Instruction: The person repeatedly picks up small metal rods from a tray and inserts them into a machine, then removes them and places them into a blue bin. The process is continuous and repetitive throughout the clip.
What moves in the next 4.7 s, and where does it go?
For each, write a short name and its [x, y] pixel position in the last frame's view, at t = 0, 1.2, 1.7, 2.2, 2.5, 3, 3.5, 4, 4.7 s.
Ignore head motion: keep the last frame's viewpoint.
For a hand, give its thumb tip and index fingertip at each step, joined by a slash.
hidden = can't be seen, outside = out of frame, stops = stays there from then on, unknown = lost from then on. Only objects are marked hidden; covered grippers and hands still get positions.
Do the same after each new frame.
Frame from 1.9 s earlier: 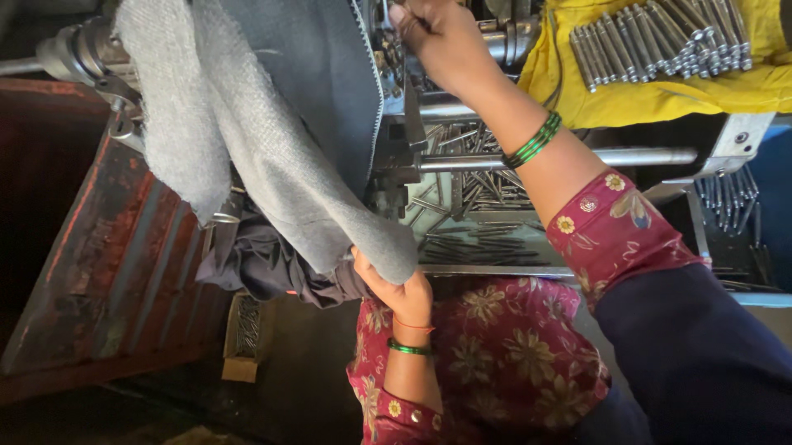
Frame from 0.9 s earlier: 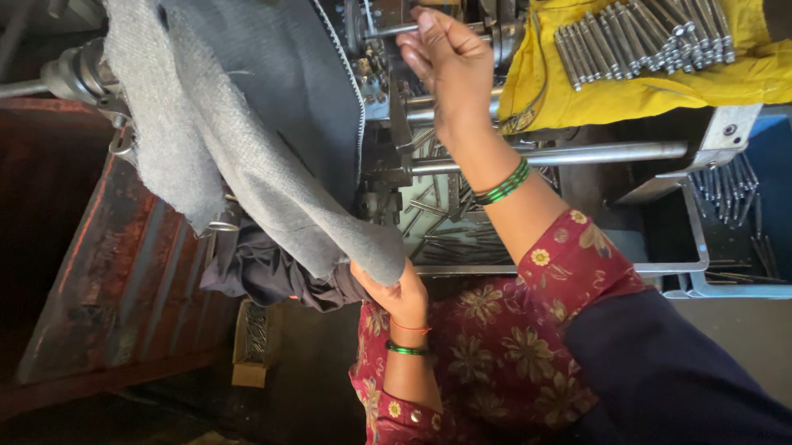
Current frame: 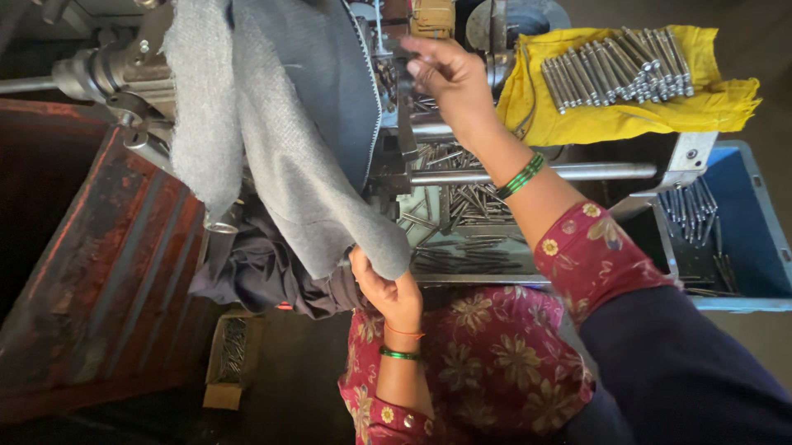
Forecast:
left hand: [399, 255]/[376, 240] [396, 258]/[350, 236] [398, 258]/[353, 238] [398, 259]/[354, 238] [398, 259]/[353, 241] [396, 259]/[360, 240] [396, 258]/[369, 242] [396, 258]/[363, 236] [395, 257]/[375, 240]
right hand: [409, 68]/[403, 50] [433, 58]/[412, 34] [430, 60]/[409, 35] [431, 62]/[404, 38] stops

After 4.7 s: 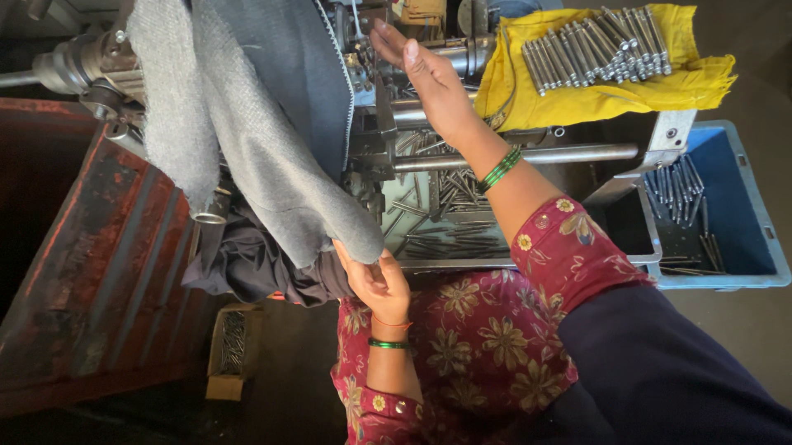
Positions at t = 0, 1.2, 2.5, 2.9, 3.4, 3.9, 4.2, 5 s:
small steel rod: hidden hidden hidden hidden hidden hidden [479, 13] [474, 39]
left hand: [384, 250]/[364, 233] [387, 252]/[349, 230] [385, 252]/[348, 231] [386, 251]/[346, 231] [389, 249]/[349, 230] [388, 252]/[344, 229] stops
right hand: [409, 50]/[380, 25] [409, 50]/[382, 25] [411, 50]/[382, 25] [415, 44]/[383, 21] [564, 33]/[566, 28] [549, 37]/[557, 31] [487, 22]/[496, 16] [455, 53]/[451, 28]

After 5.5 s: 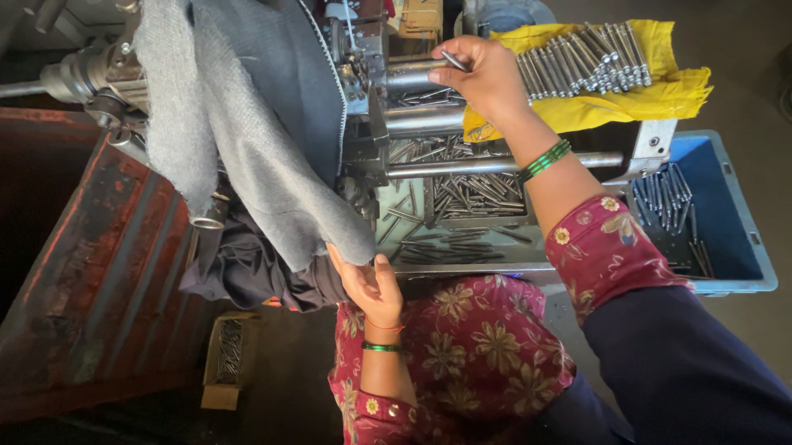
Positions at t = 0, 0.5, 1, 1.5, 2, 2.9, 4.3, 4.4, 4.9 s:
small steel rod: [455, 62] [454, 64] [455, 58] [434, 56] [431, 65] [428, 82] hidden hidden hidden
right hand: [432, 77]/[438, 58] [434, 70]/[438, 60] [437, 59]/[446, 61] [418, 56]/[427, 61] [360, 48]/[375, 76] [407, 41]/[403, 54] [383, 53]/[363, 48] [374, 55]/[353, 43] [400, 58]/[367, 51]

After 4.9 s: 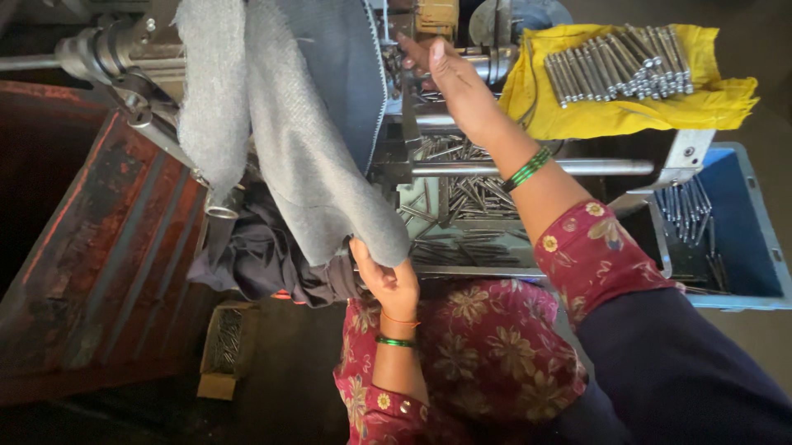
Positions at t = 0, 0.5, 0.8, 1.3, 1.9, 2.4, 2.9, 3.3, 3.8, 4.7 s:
right hand: [438, 49]/[401, 40] [440, 48]/[402, 47] [437, 48]/[400, 47] [438, 50]/[402, 49] [439, 52]/[404, 50] [438, 52]/[403, 52] [438, 53]/[401, 59] [437, 51]/[403, 53] [539, 54]/[552, 50] [607, 35]/[618, 28]

